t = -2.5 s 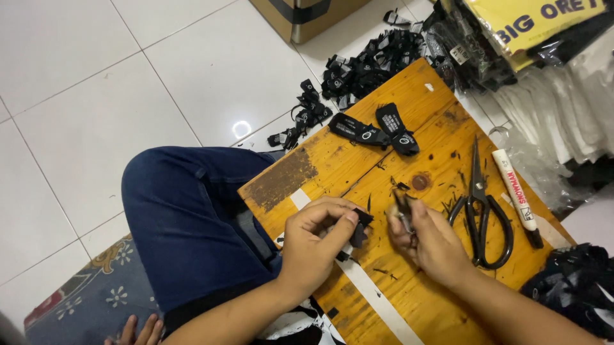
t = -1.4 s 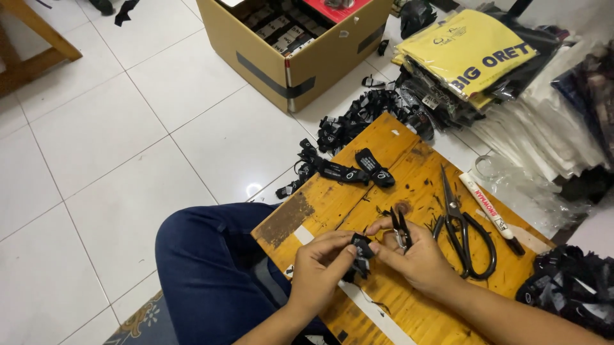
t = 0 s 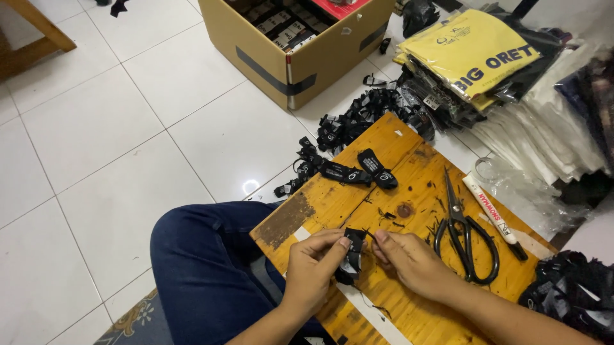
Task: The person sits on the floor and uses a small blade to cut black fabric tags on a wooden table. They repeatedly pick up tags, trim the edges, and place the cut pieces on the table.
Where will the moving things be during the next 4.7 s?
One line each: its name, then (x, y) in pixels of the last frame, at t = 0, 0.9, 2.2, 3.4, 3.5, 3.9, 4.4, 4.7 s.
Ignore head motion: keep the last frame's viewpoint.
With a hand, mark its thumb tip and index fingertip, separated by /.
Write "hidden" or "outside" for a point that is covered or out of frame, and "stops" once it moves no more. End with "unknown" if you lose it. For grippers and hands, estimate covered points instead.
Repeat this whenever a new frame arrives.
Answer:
black fabric tag bundle: (351, 254) (357, 262) (364, 257) (353, 255) (353, 254) (350, 252) (344, 251) (342, 252)
small black thread snips: (380, 243) (396, 250) (398, 236) (402, 238) (396, 231) (378, 248) (374, 250) (373, 251)
left hand: (347, 239)/(353, 237) (351, 243)/(362, 246) (355, 246)/(354, 227) (364, 252)/(370, 247) (364, 251)/(367, 248) (362, 250)/(363, 251) (357, 246)/(361, 248) (357, 247)/(358, 252)
right hand: (378, 235)/(386, 269) (371, 260)/(369, 252) (374, 248)/(373, 246) (379, 249)/(376, 247) (386, 240)/(372, 243) (379, 243)/(377, 271) (376, 240)/(382, 273) (376, 240)/(385, 273)

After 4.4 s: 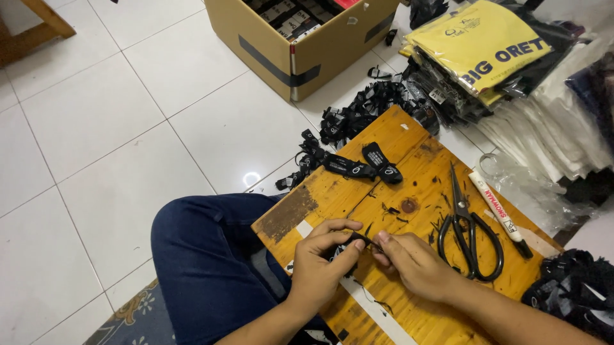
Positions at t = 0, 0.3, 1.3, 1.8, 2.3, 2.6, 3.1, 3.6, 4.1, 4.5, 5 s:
small black thread snips: (377, 245) (376, 246) (376, 245) (377, 246) (376, 245) (376, 245) (377, 245) (376, 245) (377, 247) (378, 248) (388, 235)
right hand: (379, 235)/(385, 268) (380, 235)/(388, 268) (378, 235)/(388, 268) (377, 235)/(390, 268) (379, 235)/(390, 268) (379, 235)/(391, 267) (380, 236)/(391, 269) (378, 236)/(390, 267) (377, 236)/(388, 268) (376, 237)/(389, 269) (390, 225)/(393, 260)

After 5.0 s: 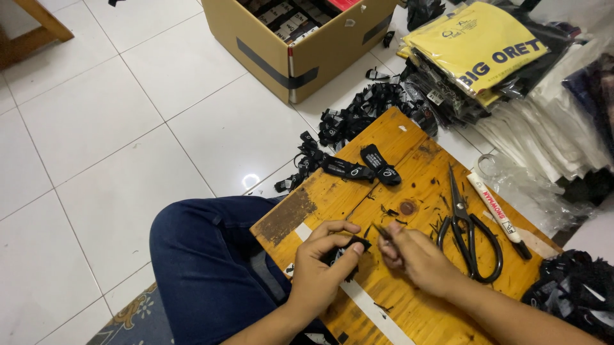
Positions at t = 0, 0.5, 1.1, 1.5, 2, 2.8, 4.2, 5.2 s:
black fabric tag bundle: (347, 252) (357, 259) (362, 253) (365, 254) (364, 258) (360, 265) (360, 257) (353, 247)
small black thread snips: (387, 237) (398, 232) (404, 250) (407, 238) (402, 232) (383, 247) (406, 227) (411, 252)
left hand: (360, 245)/(361, 250) (361, 251)/(371, 255) (368, 258)/(370, 235) (368, 260)/(362, 224) (369, 254)/(364, 232) (361, 248)/(362, 249) (358, 244)/(360, 242) (347, 233)/(351, 232)
right hand: (389, 227)/(392, 261) (370, 245)/(372, 240) (369, 262)/(371, 259) (378, 250)/(386, 244) (376, 242)/(377, 240) (380, 225)/(385, 272) (388, 234)/(380, 231) (382, 255)/(380, 252)

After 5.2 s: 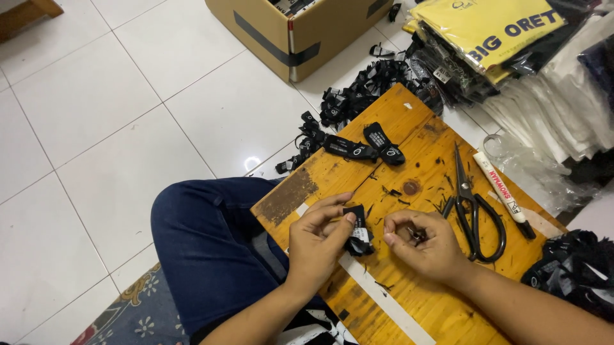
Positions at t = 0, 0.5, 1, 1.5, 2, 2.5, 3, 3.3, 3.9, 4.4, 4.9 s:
black fabric tag bundle: (357, 230) (362, 233) (363, 232) (367, 235) (372, 240) (377, 237) (372, 243) (373, 244) (371, 244) (371, 246) (368, 242)
small black thread snips: (416, 235) (419, 222) (411, 229) (416, 215) (420, 220) (418, 218) (420, 232) (420, 227) (418, 229) (417, 229) (427, 209)
left hand: (351, 216)/(355, 215) (359, 222)/(361, 218) (360, 230)/(361, 223) (363, 231)/(362, 224) (371, 238)/(373, 231) (376, 246)/(374, 243) (375, 238)/(366, 225) (368, 240)/(375, 236) (373, 242)/(387, 237) (383, 246)/(385, 246) (378, 234)/(384, 243)
right hand: (386, 238)/(384, 235) (384, 231)/(379, 218) (378, 235)/(373, 233) (383, 225)/(380, 224) (385, 231)/(382, 220) (387, 226)/(387, 216) (384, 236)/(384, 229) (387, 231)/(384, 226) (387, 235)/(383, 229) (387, 233)/(385, 229) (399, 216)/(394, 217)

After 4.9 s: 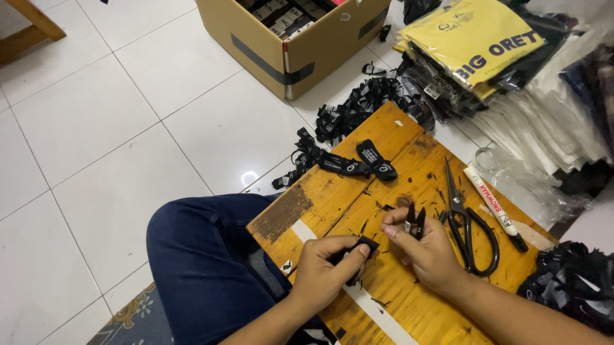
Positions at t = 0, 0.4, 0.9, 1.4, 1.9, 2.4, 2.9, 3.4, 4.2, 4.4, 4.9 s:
black fabric tag bundle: (358, 255) (357, 256) (362, 257) (356, 251) (354, 248) (356, 250) (358, 250) (360, 248) (365, 248) (362, 245) (350, 237)
small black thread snips: (414, 221) (406, 233) (405, 225) (404, 226) (380, 244) (381, 246) (381, 247) (401, 227) (420, 215) (391, 235) (375, 239)
left hand: (368, 247)/(373, 255) (373, 251)/(376, 253) (376, 254)/(377, 262) (362, 243)/(371, 250) (363, 242)/(368, 250) (367, 246)/(373, 248) (370, 245)/(374, 250) (368, 239)/(369, 260) (372, 243)/(375, 246) (370, 240)/(372, 246) (363, 232)/(363, 235)
right hand: (389, 229)/(383, 229) (371, 246)/(369, 245) (382, 224)/(391, 246) (425, 208)/(390, 240) (378, 225)/(389, 265) (377, 227)/(395, 266) (374, 228)/(401, 258) (415, 213)/(390, 246) (400, 217)/(386, 224) (393, 220)/(393, 260) (375, 226)/(394, 261)

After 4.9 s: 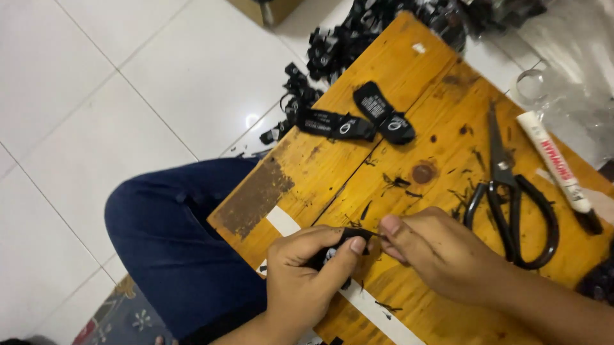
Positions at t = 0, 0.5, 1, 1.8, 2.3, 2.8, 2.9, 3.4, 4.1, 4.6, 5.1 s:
black fabric tag bundle: (342, 247) (338, 246) (336, 248) (336, 250) (338, 252) (338, 253) (339, 253) (343, 255) (343, 254) (351, 245) (358, 252)
small black thread snips: (382, 237) (384, 237) (383, 237) (383, 238) (383, 241) (381, 237) (381, 236) (384, 244) (384, 235) (430, 244) (428, 235)
left hand: (362, 240)/(362, 242) (363, 239)/(360, 251) (362, 239)/(365, 245) (362, 242)/(364, 248) (366, 245)/(359, 257) (367, 246)/(365, 253) (367, 246)/(365, 255) (372, 248)/(361, 265) (369, 246)/(368, 253) (367, 260)/(364, 221) (363, 260)/(368, 254)
right hand: (381, 219)/(408, 266) (386, 220)/(417, 260) (385, 219)/(416, 259) (385, 223)/(415, 260) (383, 223)/(415, 263) (385, 219)/(416, 264) (386, 220)/(415, 264) (381, 223)/(416, 265) (390, 218)/(412, 265) (377, 258)/(377, 248) (382, 252)/(382, 245)

